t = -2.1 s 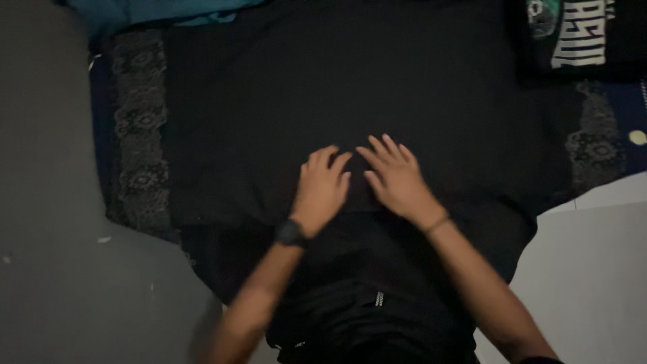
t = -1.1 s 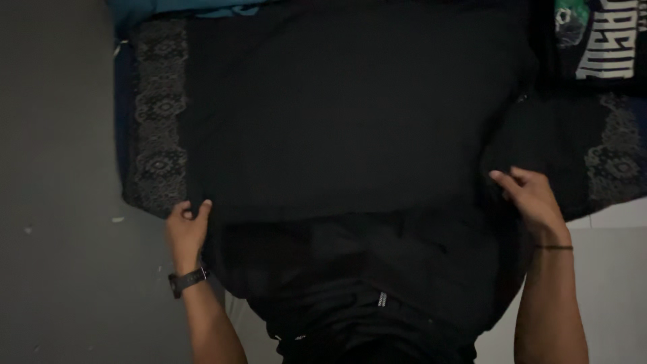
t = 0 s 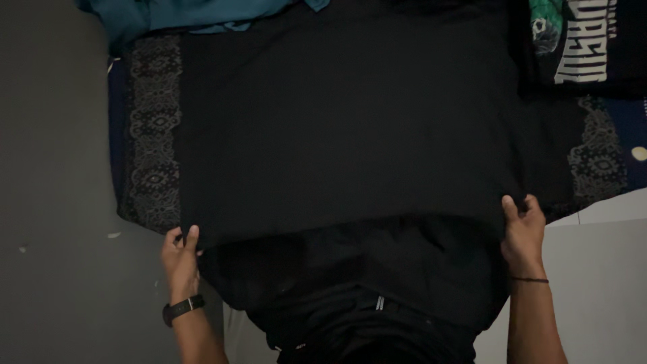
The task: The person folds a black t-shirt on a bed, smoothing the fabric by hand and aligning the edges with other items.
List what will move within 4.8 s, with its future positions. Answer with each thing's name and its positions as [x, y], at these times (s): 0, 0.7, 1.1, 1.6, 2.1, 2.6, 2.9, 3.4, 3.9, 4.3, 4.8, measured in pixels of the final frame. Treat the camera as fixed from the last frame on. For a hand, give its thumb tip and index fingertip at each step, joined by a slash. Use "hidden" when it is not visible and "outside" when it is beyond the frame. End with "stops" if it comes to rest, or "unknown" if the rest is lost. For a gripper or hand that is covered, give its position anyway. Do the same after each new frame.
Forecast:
left hand: [197, 227]/[193, 226] [181, 227]/[191, 228] [177, 227]/[178, 226] [154, 168]/[154, 164] [165, 145]/[165, 144] [194, 141]/[170, 122] [195, 168]/[164, 149] [193, 178]/[186, 175] [184, 171]/[179, 170] stops
right hand: [502, 198]/[506, 192] [499, 211]/[511, 204] [513, 209]/[519, 204] [526, 126]/[529, 111] [512, 100]/[511, 95] [472, 86]/[494, 54] [535, 111]/[545, 97] [504, 154]/[510, 149] [502, 143]/[504, 147] [517, 145]/[521, 135] [525, 154]/[532, 146]

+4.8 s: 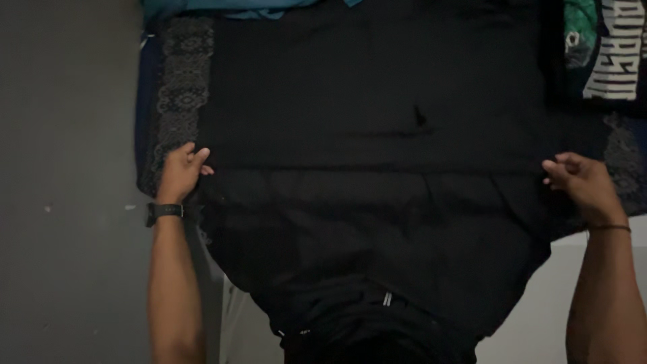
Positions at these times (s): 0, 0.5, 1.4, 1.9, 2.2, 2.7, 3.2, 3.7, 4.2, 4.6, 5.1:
left hand: [207, 150]/[202, 146] [227, 130]/[211, 114] [435, 172]/[440, 172] [417, 154]/[417, 165] [331, 146]/[330, 162] [233, 144]/[233, 156] [196, 98]/[198, 108] [223, 157]/[219, 173] [294, 145]/[286, 118] [305, 129]/[301, 126] [323, 130]/[326, 116]
right hand: [549, 163]/[557, 156] [565, 148]/[574, 141] [505, 181]/[504, 174] [563, 158]/[553, 163] [569, 156]/[555, 156] [565, 156]/[554, 167] [578, 103]/[591, 102] [555, 162]/[576, 149] [487, 134]/[483, 109] [457, 112]/[455, 106] [423, 129]/[422, 109]

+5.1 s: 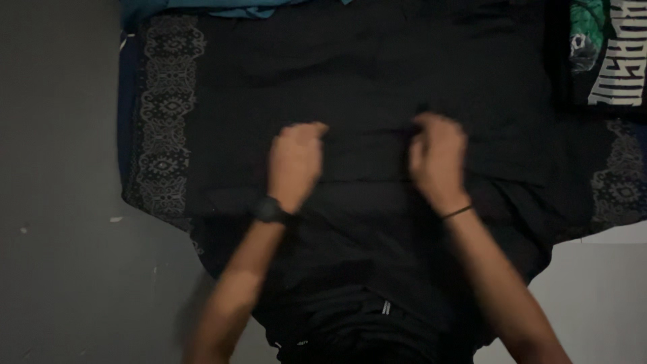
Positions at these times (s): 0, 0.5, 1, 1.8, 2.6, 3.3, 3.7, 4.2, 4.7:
black t-shirt: [372, 150] [372, 150] [372, 150] [375, 150] [372, 153] [373, 159] [372, 160] [375, 168] [378, 159]
left hand: [317, 143]/[320, 128] [260, 151]/[240, 123] [276, 165]/[262, 137] [314, 119]/[308, 115] [318, 252]/[312, 241] [222, 187]/[200, 172] [255, 200]/[260, 196] [518, 251]/[528, 245] [391, 195]/[434, 199]
right hand: [420, 141]/[420, 122] [482, 154]/[501, 127] [467, 160]/[481, 132] [411, 158]/[416, 127] [433, 256]/[428, 245] [530, 178]/[556, 157] [524, 178]/[519, 182] [576, 191]/[563, 189] [588, 197]/[583, 174]

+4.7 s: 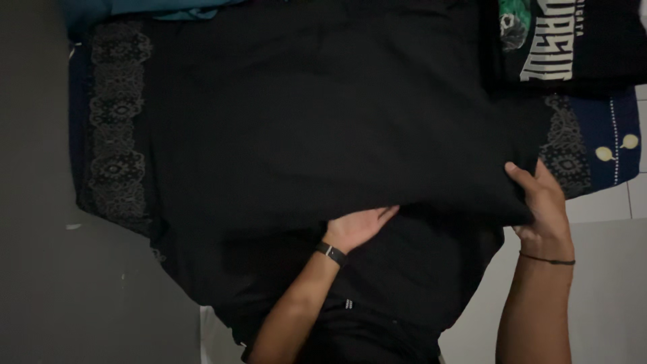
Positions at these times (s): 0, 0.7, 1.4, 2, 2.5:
left hand: [340, 182]/[384, 183] [103, 240]/[136, 199] [159, 193]/[152, 186] [173, 214]/[168, 224] [171, 217]/[176, 226]
right hand: [509, 165]/[509, 144] [520, 158]/[519, 159] [489, 51]/[510, 29] [469, 148]/[491, 145] [493, 161]/[506, 163]

